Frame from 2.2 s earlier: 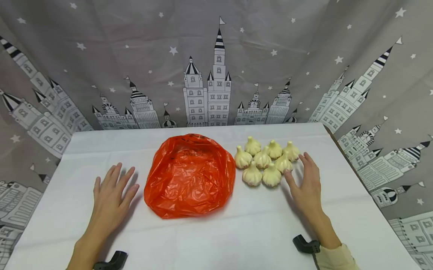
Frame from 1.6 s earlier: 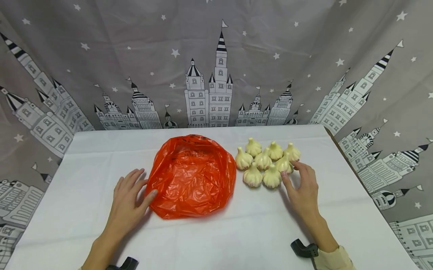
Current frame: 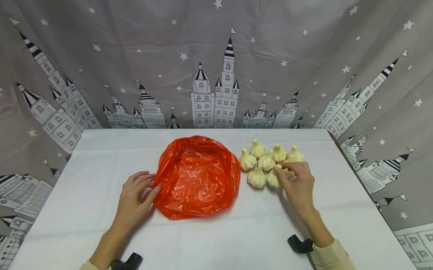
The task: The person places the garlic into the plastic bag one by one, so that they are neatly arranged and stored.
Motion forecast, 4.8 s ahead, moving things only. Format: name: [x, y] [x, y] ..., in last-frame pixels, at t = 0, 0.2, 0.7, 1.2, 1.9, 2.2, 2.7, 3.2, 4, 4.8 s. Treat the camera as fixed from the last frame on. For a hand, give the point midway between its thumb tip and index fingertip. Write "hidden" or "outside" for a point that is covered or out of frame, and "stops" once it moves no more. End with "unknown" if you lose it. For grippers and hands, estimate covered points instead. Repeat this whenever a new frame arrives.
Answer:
white garlic bulb: [275, 178] [276, 172] [272, 164] [259, 157] [218, 148] [208, 145] [195, 142] [193, 146] [190, 150] [188, 154]
right hand: [269, 167] [271, 161] [268, 151] [254, 145] [210, 136] [200, 132] [185, 129] [182, 134] [180, 140] [178, 144]

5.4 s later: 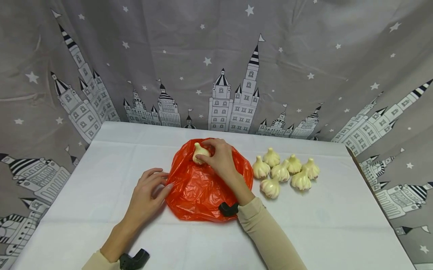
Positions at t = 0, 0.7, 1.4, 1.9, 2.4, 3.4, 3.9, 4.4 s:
right hand: [191, 149] [194, 148] [197, 144] [201, 146] [211, 149] [246, 165] [266, 165] [278, 167]

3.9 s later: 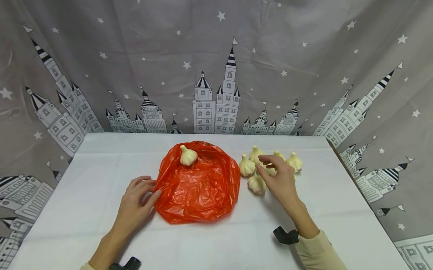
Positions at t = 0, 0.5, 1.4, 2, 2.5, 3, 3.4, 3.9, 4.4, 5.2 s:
white garlic bulb: [256, 184] [256, 184] [256, 184] [256, 184] [255, 184] [255, 185] [257, 184] [255, 181] [249, 178] [228, 170]
right hand: [250, 162] [261, 163] [252, 169] [251, 170] [250, 171] [252, 173] [254, 172] [252, 170] [246, 167] [222, 159]

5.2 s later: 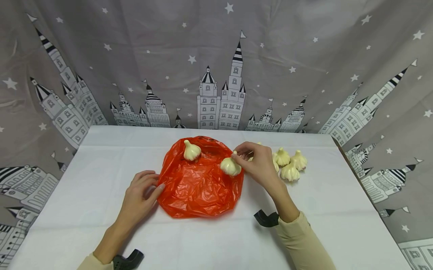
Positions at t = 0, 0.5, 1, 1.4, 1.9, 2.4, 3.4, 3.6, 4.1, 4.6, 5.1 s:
white garlic bulb: [231, 166] [218, 159] [211, 153] [210, 152] [209, 155] stops
right hand: [226, 154] [212, 148] [204, 142] [203, 142] [201, 146] [199, 148] [203, 147] [206, 148] [217, 151] [236, 156] [262, 163]

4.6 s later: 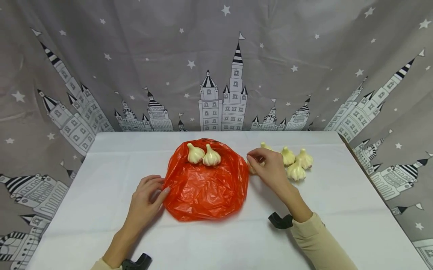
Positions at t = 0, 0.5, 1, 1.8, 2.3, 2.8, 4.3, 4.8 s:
right hand: [240, 156] [266, 163] [291, 157] [292, 159] [291, 160] [291, 161] [292, 158] [291, 154]

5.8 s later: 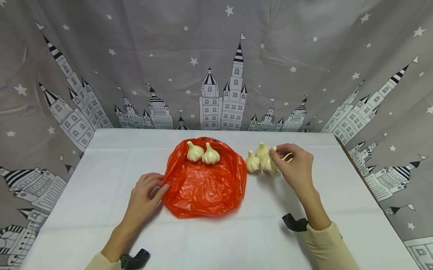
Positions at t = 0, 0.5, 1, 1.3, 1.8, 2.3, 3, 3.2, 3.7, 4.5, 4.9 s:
white garlic bulb: [269, 162] [250, 159] [230, 157] [222, 155] [209, 153] [201, 154] [194, 164] [194, 167] stops
right hand: [265, 150] [243, 147] [224, 146] [216, 143] [204, 140] [195, 142] [187, 153] [186, 156] [188, 155] [202, 150] [211, 151]

